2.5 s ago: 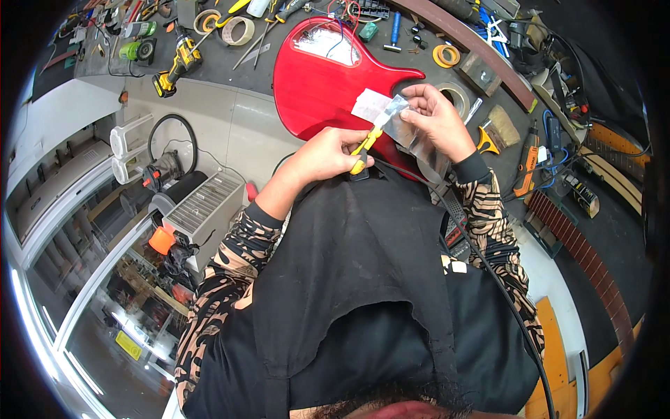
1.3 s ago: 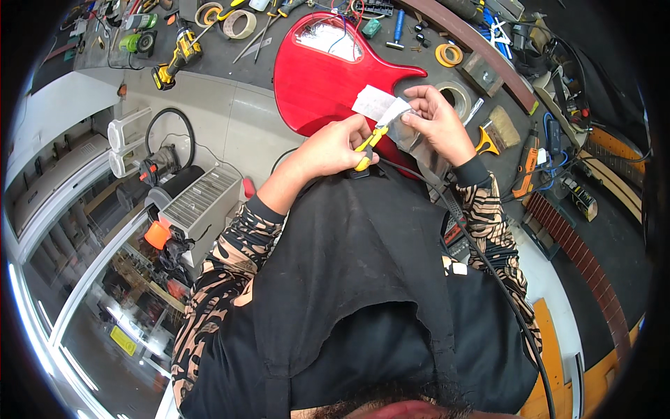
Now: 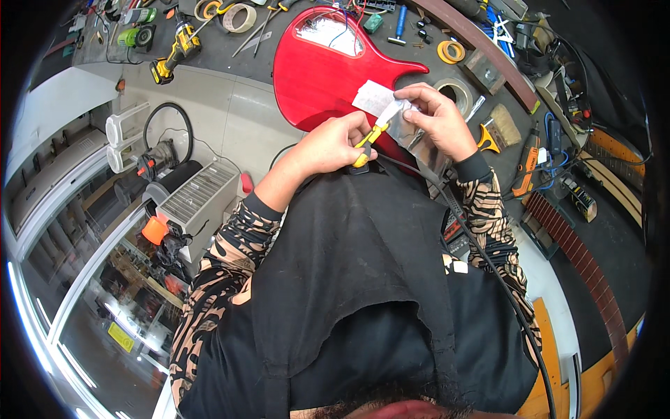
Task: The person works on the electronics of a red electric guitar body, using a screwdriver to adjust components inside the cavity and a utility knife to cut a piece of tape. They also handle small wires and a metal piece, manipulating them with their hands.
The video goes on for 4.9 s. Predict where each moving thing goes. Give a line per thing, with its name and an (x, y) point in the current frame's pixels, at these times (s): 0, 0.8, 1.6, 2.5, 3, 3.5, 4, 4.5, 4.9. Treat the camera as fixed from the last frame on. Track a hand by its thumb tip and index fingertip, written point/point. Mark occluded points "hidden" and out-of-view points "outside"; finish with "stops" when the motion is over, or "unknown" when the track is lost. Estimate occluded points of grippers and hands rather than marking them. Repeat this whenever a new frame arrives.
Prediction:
yellow-handled scissors: (372, 136) (372, 135) (375, 134) (339, 123) (294, 81) (241, 115) (234, 126) (250, 145) (259, 175)
long curled sheet of silver foil tape: (416, 137) (417, 135) (417, 137) (423, 119) stops
small piece of silver foil tape: hidden hidden hidden (396, 71) (331, 92) (269, 130) (268, 145) (288, 129) (281, 145)
left hand: (375, 157)/(363, 141) (375, 156)/(363, 139) (377, 154)/(365, 138) (344, 145)/(334, 129) (324, 99)/(301, 78) (262, 132)/(243, 106) (255, 140)/(240, 120) (261, 173)/(254, 140) (256, 210)/(264, 179)
right hand: (408, 115)/(396, 97) (409, 116)/(397, 96) (408, 117)/(395, 98) (413, 75)/(411, 61) (352, 100)/(359, 82) (282, 142)/(285, 122) (276, 153)/(273, 139) (305, 152)/(286, 132) (301, 167)/(276, 140)

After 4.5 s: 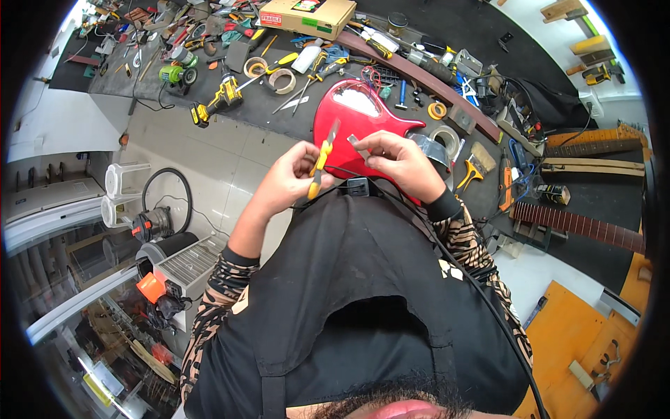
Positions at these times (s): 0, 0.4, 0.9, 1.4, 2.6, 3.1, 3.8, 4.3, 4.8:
yellow-handled scissors: (322, 159) (324, 188) (325, 188) (324, 188) (326, 187) (328, 189) (326, 191) (308, 191) (309, 148)
small piece of silver foil tape: (358, 146) (354, 155) (346, 160) (343, 160) (348, 160) (350, 162) (358, 166) (387, 148) (349, 160)
small foil tape offcut: hidden hidden hidden hidden hidden hidden (347, 152) (374, 143) (374, 143)
left hand: (333, 180)/(322, 159) (321, 216)/(323, 196) (325, 213)/(328, 197) (324, 212)/(327, 196) (325, 213)/(324, 198) (328, 212)/(328, 197) (324, 215)/(324, 201) (311, 209)/(308, 197) (322, 165)/(315, 145)
right hand: (369, 163)/(356, 147) (368, 172)/(351, 151) (362, 178)/(341, 156) (360, 179)/(339, 156) (365, 178)/(343, 155) (365, 179)/(345, 155) (369, 178)/(348, 154) (389, 156)/(380, 133) (354, 151)/(352, 146)

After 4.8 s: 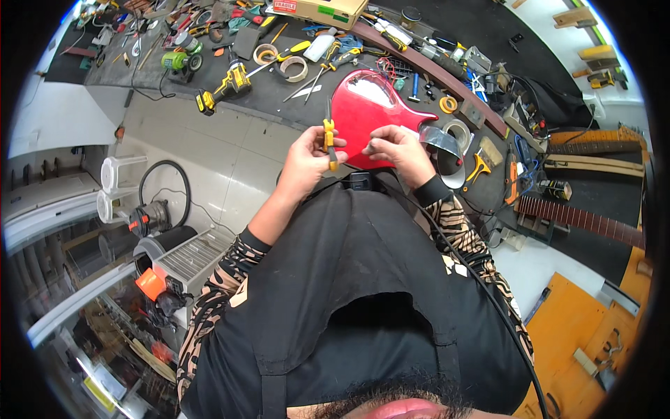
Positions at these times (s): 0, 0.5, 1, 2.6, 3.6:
yellow-handled scissors: (330, 136) (341, 127) (341, 97) (315, 104) (317, 105)
small piece of silver foil tape: (368, 150) (355, 148) (357, 113) (352, 91) hidden
left hand: (344, 154)/(335, 133) (353, 144)/(346, 130) (355, 109)/(344, 102) (326, 111)/(319, 107) (330, 111)/(322, 107)
right hand: (375, 140)/(371, 136) (361, 142)/(360, 140) (364, 110)/(361, 104) (352, 88)/(352, 96) unknown

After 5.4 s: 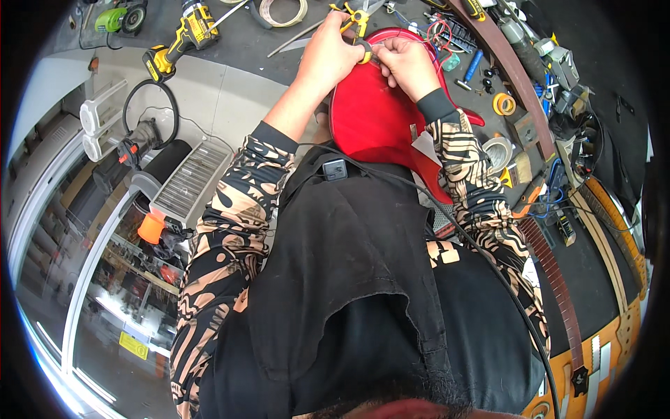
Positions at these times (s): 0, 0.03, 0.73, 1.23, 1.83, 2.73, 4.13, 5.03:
yellow-handled scissors: (360, 25) (361, 26) (353, 27) (356, 27) (350, 25) (319, 152) (275, 265) (279, 264)
small piece of silver foil tape: (374, 50) (374, 51) (370, 54) (371, 48) (369, 49) (350, 105) (268, 277) (280, 287)
left hand: (361, 47)/(343, 17) (361, 47)/(344, 17) (357, 49)/(340, 22) (359, 49)/(343, 21) (356, 46)/(343, 19) (331, 185)/(315, 142) (291, 282)/(274, 268) (292, 281)/(276, 264)
right hand: (376, 48)/(373, 54) (376, 48)/(373, 54) (372, 46)/(368, 51) (370, 47)/(368, 54) (370, 46)/(368, 52) (357, 110)/(349, 107) (270, 289)/(267, 269) (280, 296)/(278, 279)

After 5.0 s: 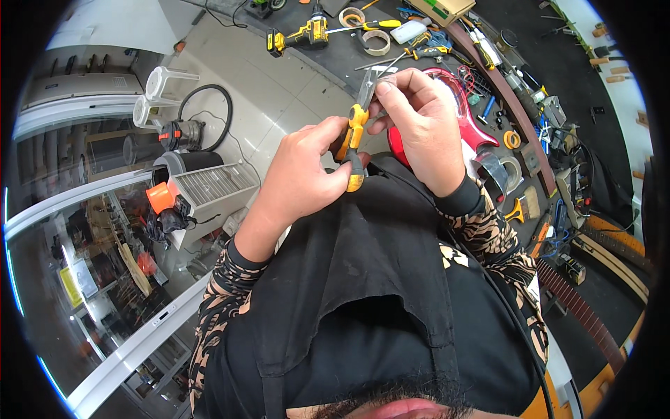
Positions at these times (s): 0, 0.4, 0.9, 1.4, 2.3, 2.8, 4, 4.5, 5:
yellow-handled scissors: (356, 126) (350, 129) (325, 125) (314, 117) (361, 60) (368, 56) (362, 61) stops
small piece of silver foil tape: (383, 81) (381, 87) (367, 95) (360, 98) (434, 133) (441, 116) (377, 113) (278, 136) (269, 164)
left hand: (353, 160)/(349, 131) (348, 167)/(341, 139) (338, 163)/(329, 136) (330, 150)/(325, 130) (354, 73)/(351, 66) (363, 74)/(362, 67) (371, 126)/(362, 103) (274, 148)/(259, 137) (271, 172)/(259, 167)
right hand: (380, 85)/(376, 90) (377, 89)/(372, 95) (373, 89)/(370, 99) (368, 93)/(361, 101) (439, 129)/(432, 133) (448, 116)/(442, 118) (389, 111)/(384, 106) (286, 146)/(284, 127) (285, 156)/(273, 152)

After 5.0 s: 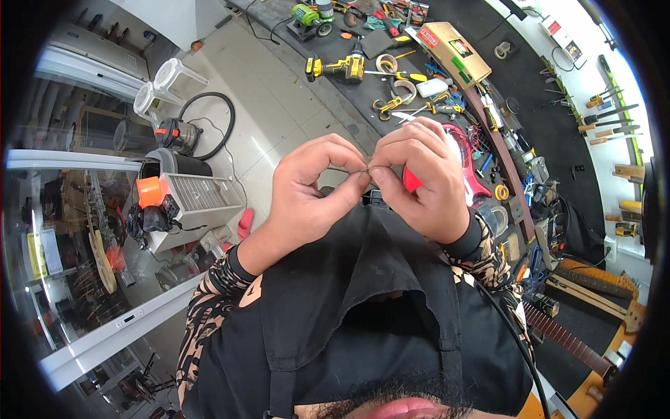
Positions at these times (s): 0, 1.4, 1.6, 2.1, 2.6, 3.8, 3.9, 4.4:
small piece of silver foil tape: (367, 170) (363, 168) (355, 160) (360, 167) (368, 163) (376, 165) (375, 168) (368, 169)
left hand: (361, 179)/(357, 170) (351, 158)/(352, 162) (341, 151)/(344, 156) (347, 158)/(349, 160) (345, 161)/(346, 161) (363, 171)/(359, 174) (364, 174)/(360, 176) (356, 176)/(351, 173)
right hand: (382, 167)/(383, 160) (373, 171)/(373, 164) (376, 172)/(377, 167) (370, 169)/(374, 165) (378, 166)/(381, 164) (392, 170)/(395, 143) (389, 171)/(389, 155) (381, 169)/(381, 159)

